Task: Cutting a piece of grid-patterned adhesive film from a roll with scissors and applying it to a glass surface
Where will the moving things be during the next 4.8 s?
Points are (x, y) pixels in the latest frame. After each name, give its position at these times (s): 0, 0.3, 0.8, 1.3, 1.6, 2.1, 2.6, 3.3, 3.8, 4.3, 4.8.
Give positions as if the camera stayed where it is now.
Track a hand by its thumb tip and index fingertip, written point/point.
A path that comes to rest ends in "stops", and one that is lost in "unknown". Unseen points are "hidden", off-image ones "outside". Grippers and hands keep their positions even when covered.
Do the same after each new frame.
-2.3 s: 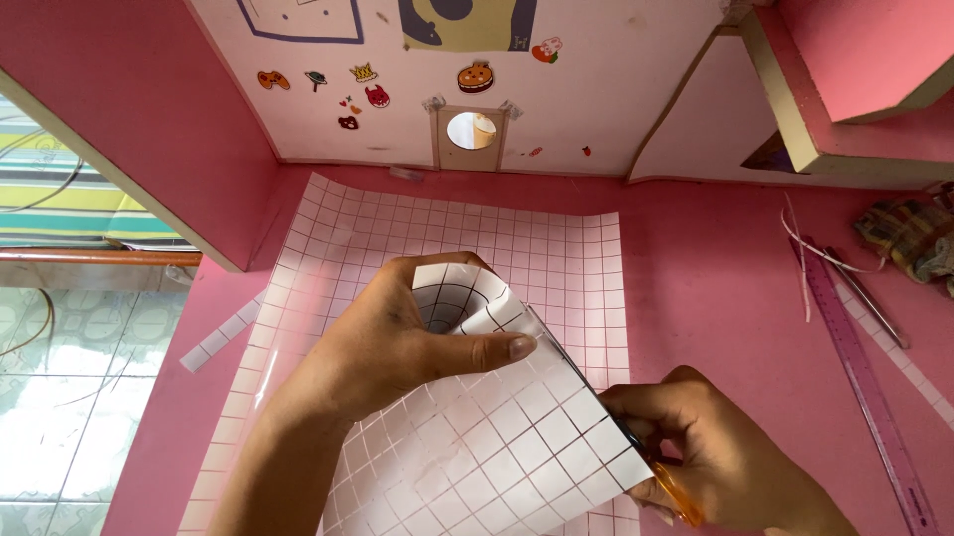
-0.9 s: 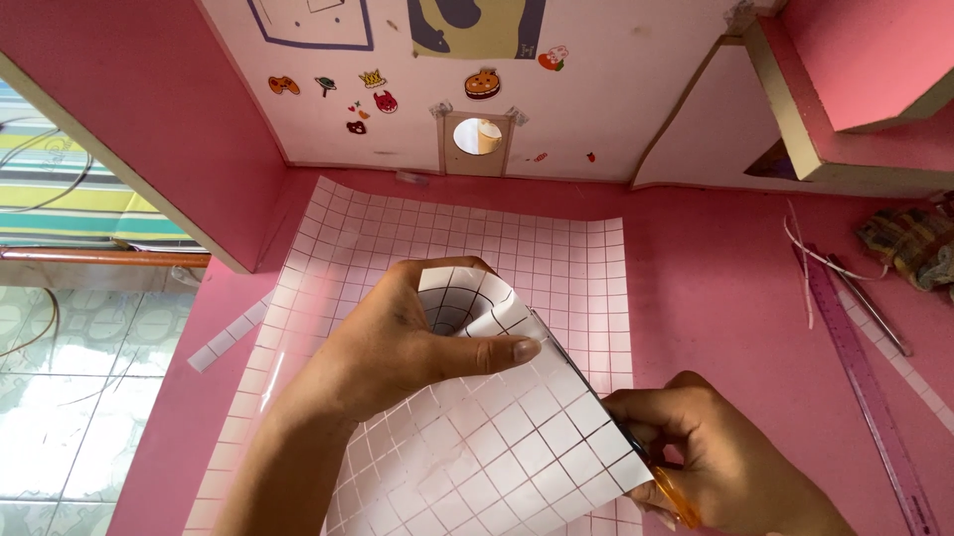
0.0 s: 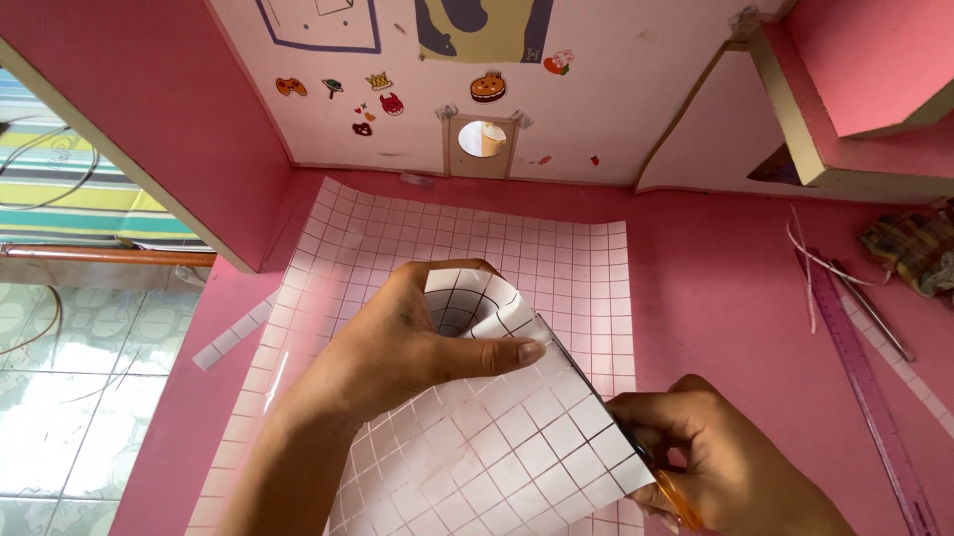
small square piece of grid-patterned film: (489, 436) (487, 437) (487, 439) (485, 438) (484, 439) (484, 438) (482, 438) (481, 437) (482, 438) (480, 441) (509, 442)
orange-handled scissors: (625, 430) (624, 431) (624, 431) (624, 429) (623, 430) (623, 430) (622, 429) (622, 429) (621, 429) (620, 432) (573, 349)
right hand: (589, 483)/(574, 464) (602, 484)/(575, 451) (610, 483)/(575, 461) (602, 489)/(573, 453) (605, 480)/(582, 453) (600, 478)/(585, 470) (621, 479)/(583, 465) (623, 469)/(580, 450) (607, 469)/(580, 465) (599, 494)/(608, 489) (599, 504)/(596, 483)

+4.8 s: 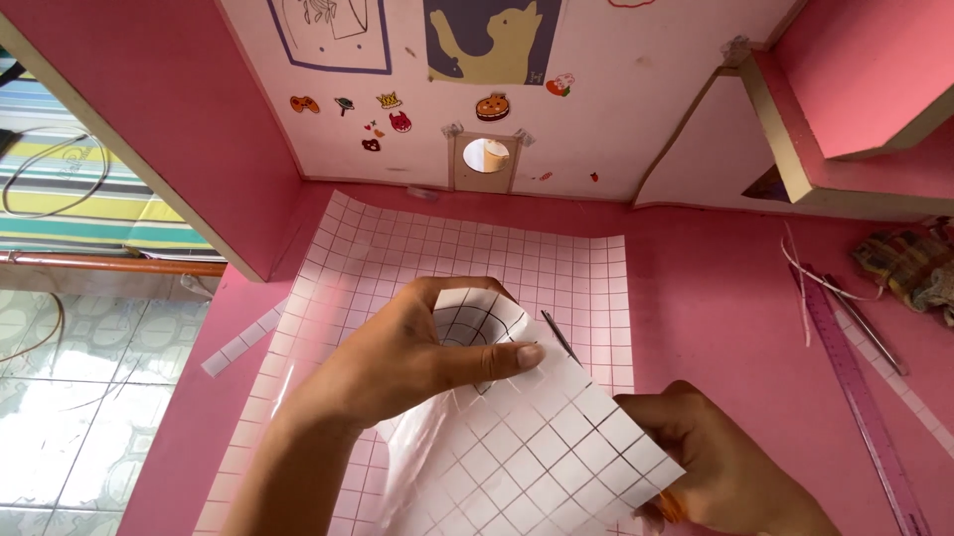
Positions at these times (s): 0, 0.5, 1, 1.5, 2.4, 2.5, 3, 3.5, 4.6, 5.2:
small square piece of grid-patterned film: (514, 444) (503, 457) (522, 457) (520, 441) (509, 449) (507, 451) (503, 462) stops
orange-handled scissors: (575, 357) (574, 370) (584, 390) (600, 394) (635, 443) (631, 445) (621, 437) stops
left hand: (539, 351)/(507, 357) (544, 385)/(519, 372) (544, 371)/(535, 369) (528, 348)/(523, 354) (532, 374)/(502, 341) (537, 378)/(501, 340) (555, 388)/(513, 341) (560, 398)/(512, 336) stops
right hand: (600, 508)/(598, 488) (600, 515)/(582, 487) (594, 497)/(585, 484) (623, 494)/(581, 463) (604, 498)/(575, 479) (600, 499)/(589, 486) (599, 473)/(594, 473) (590, 479)/(595, 479) stops

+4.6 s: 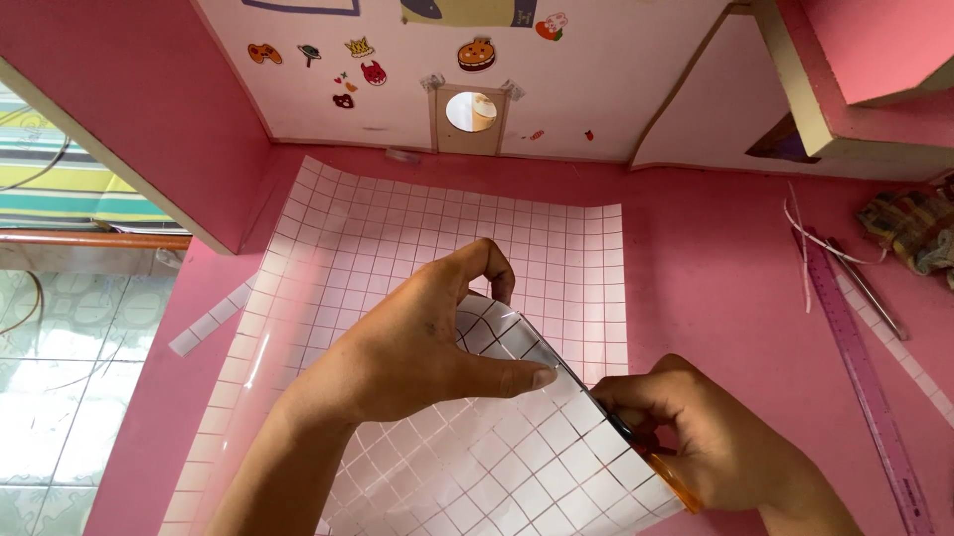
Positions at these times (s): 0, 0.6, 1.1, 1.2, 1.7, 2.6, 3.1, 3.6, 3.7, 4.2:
small square piece of grid-patterned film: (487, 454) (484, 452) (483, 451) (482, 452) (481, 454) (480, 456) (479, 456) (497, 422) (513, 394) (518, 364)
orange-handled scissors: (613, 420) (610, 420) (611, 420) (611, 420) (610, 420) (609, 421) (608, 422) (646, 320) (662, 294) (737, 288)
left hand: (546, 379)/(495, 312) (545, 378)/(494, 311) (544, 377)/(494, 313) (545, 378)/(494, 314) (544, 379)/(492, 313) (543, 380)/(494, 314) (543, 383)/(492, 314) (536, 338)/(484, 286) (526, 312)/(473, 268) (490, 253)/(462, 243)
right hand: (580, 461)/(577, 459) (579, 467)/(578, 458) (579, 467)/(581, 461) (576, 467)/(570, 458) (577, 469)/(585, 463) (580, 462)/(608, 469) (581, 463)/(588, 463) (617, 360)/(596, 333) (659, 339)/(652, 328) (640, 326)/(669, 316)

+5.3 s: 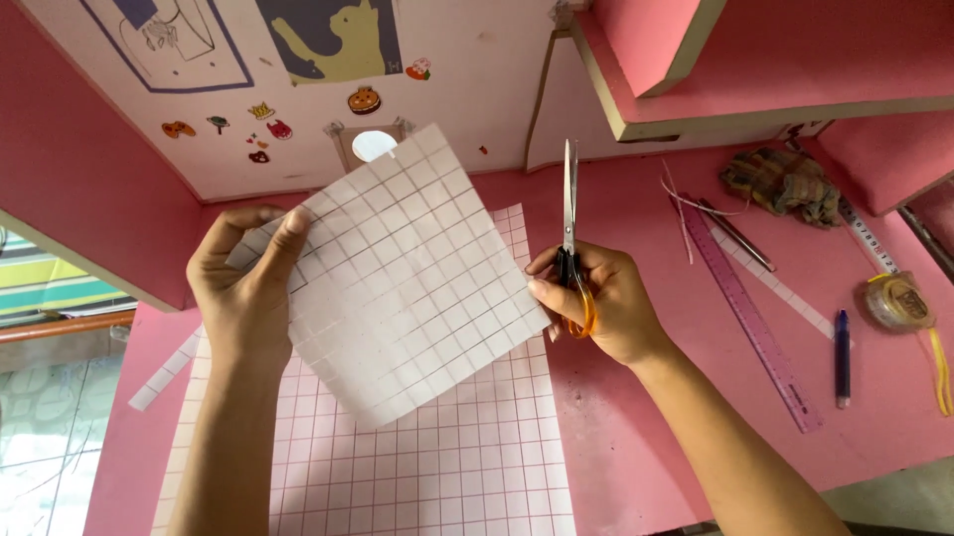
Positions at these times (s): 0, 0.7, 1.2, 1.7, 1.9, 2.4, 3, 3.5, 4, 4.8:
small square piece of grid-patterned film: (402, 278) (398, 244) (397, 228) (351, 194) (349, 177) (408, 158) (409, 166) (377, 157) (363, 175) (390, 210)
orange-handled scissors: (569, 253) (580, 247) (588, 234) (580, 242) (564, 248) (557, 258) (536, 281) (519, 278) (500, 302) (523, 304)
left hand: (307, 212)/(287, 211) (253, 200)/(259, 202) (338, 265)/(332, 249) (269, 227)/(278, 256) (256, 221)/(271, 256) (288, 228)/(313, 234) (280, 234)/(315, 240) (262, 227)/(301, 231) (258, 231)/(293, 237) (274, 228)/(307, 254)
right hand: (531, 289)/(531, 270) (533, 277)/(542, 259) (540, 255)/(554, 250) (537, 265)/(543, 263) (527, 278)/(526, 275) (522, 291)/(519, 277) (513, 298)/(511, 286) (522, 304)/(511, 258) (505, 316)/(481, 276) (523, 302)/(522, 289)

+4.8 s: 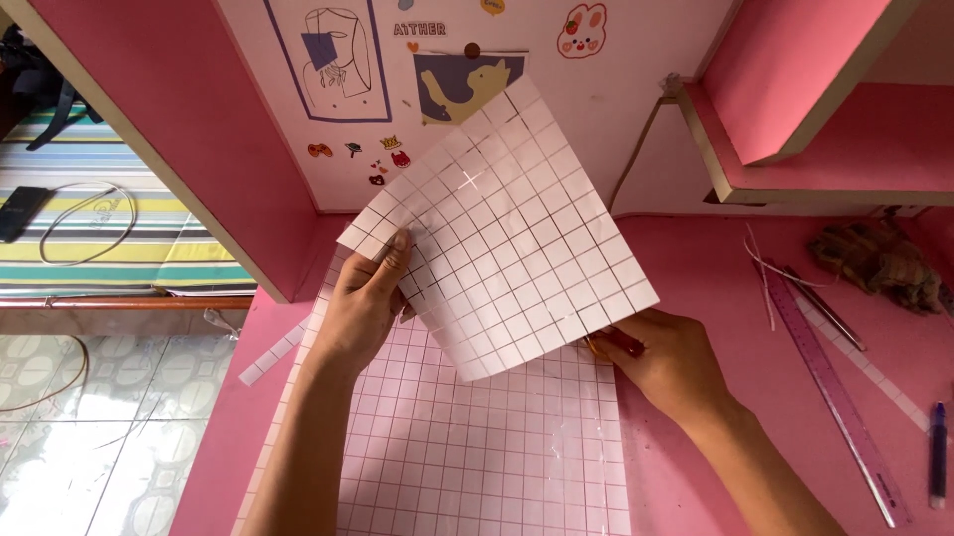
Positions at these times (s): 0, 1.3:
small square piece of grid-patterned film: (499, 238) (532, 288)
left hand: (401, 241)/(422, 268) (432, 249)/(448, 287)
right hand: (601, 340)/(602, 328) (609, 308)/(620, 339)

